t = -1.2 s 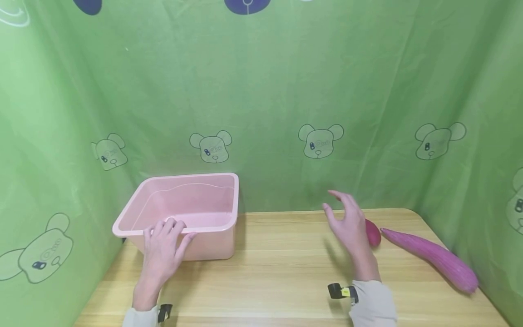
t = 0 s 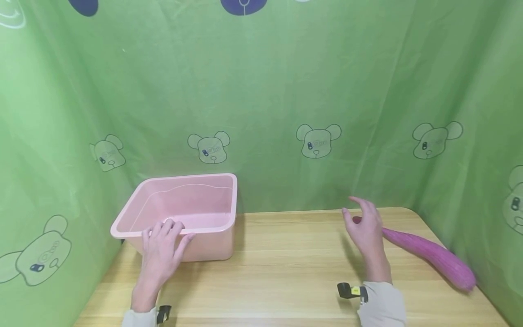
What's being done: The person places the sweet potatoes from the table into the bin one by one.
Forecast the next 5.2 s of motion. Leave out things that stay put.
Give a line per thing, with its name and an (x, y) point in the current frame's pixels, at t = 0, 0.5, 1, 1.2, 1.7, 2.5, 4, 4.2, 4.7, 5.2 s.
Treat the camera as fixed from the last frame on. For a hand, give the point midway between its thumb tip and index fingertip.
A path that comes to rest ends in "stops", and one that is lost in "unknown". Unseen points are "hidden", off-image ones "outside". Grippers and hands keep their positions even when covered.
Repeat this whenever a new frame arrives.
short dark red sweet potato: (365, 231) (365, 231) (365, 231) (365, 231) (365, 231) (364, 228) (368, 226) (369, 224) stops
right hand: (358, 202) (368, 206) (374, 210) (374, 213) (375, 218) (376, 223) (380, 222) (380, 221) (380, 219) (380, 216)

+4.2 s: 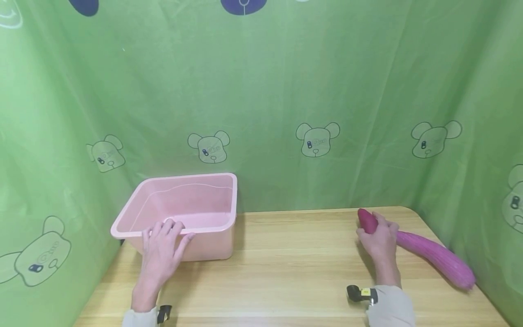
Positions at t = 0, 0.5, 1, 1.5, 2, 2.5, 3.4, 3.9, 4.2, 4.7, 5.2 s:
short dark red sweet potato: (369, 223) (370, 221) (370, 219) (367, 216) (366, 213) (364, 209) (363, 206) (363, 204) stops
right hand: (380, 220) (380, 218) (380, 215) (378, 212) (376, 209) (375, 206) (374, 203) (374, 201) (373, 199) stops

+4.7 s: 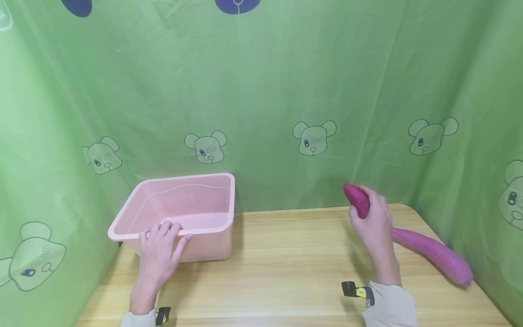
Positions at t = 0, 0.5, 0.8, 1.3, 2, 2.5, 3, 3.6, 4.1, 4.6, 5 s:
short dark red sweet potato: (358, 200) (359, 199) (359, 198) (359, 198) (356, 197) (355, 196) (352, 196) (349, 195) (345, 196) stops
right hand: (368, 196) (369, 195) (369, 194) (368, 193) (365, 192) (363, 191) (360, 191) (357, 191) (353, 191) stops

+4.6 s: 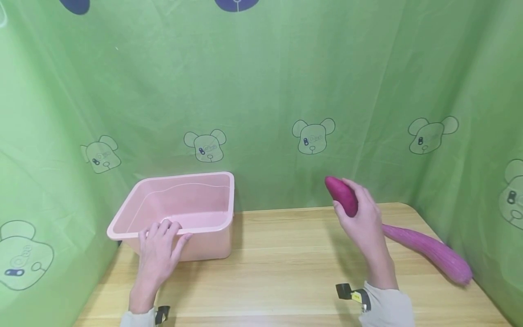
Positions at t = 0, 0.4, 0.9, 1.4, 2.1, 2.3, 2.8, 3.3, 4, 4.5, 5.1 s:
short dark red sweet potato: (342, 195) (341, 195) (337, 195) (333, 196) (327, 197) (325, 197) (318, 199) (312, 200) (305, 201) (302, 202) (294, 203)
right hand: (351, 190) (349, 190) (346, 191) (341, 191) (335, 192) (333, 192) (326, 194) (320, 195) (314, 197) (310, 197) (303, 199)

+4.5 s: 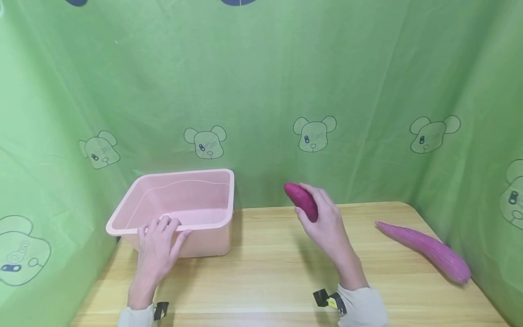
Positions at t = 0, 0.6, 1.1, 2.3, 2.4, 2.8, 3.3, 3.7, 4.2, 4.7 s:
short dark red sweet potato: (302, 200) (295, 201) (291, 201) (269, 195) (268, 195) (260, 193) (253, 190) (246, 190) (238, 190) (232, 189)
right hand: (311, 195) (304, 197) (300, 197) (279, 193) (277, 192) (270, 190) (264, 188) (258, 189) (251, 188) (244, 186)

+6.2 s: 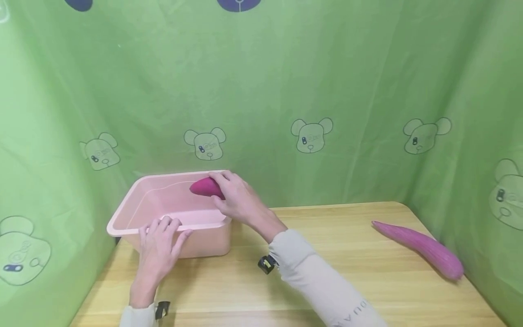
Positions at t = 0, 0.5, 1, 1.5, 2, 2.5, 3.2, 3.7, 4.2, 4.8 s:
short dark red sweet potato: (209, 188) (204, 192) (200, 194) (198, 197) (198, 201) (198, 206) hidden hidden hidden (220, 219)
right hand: (224, 185) (218, 189) (214, 193) (212, 195) (213, 201) (214, 206) (213, 202) (216, 199) (222, 198) (236, 202)

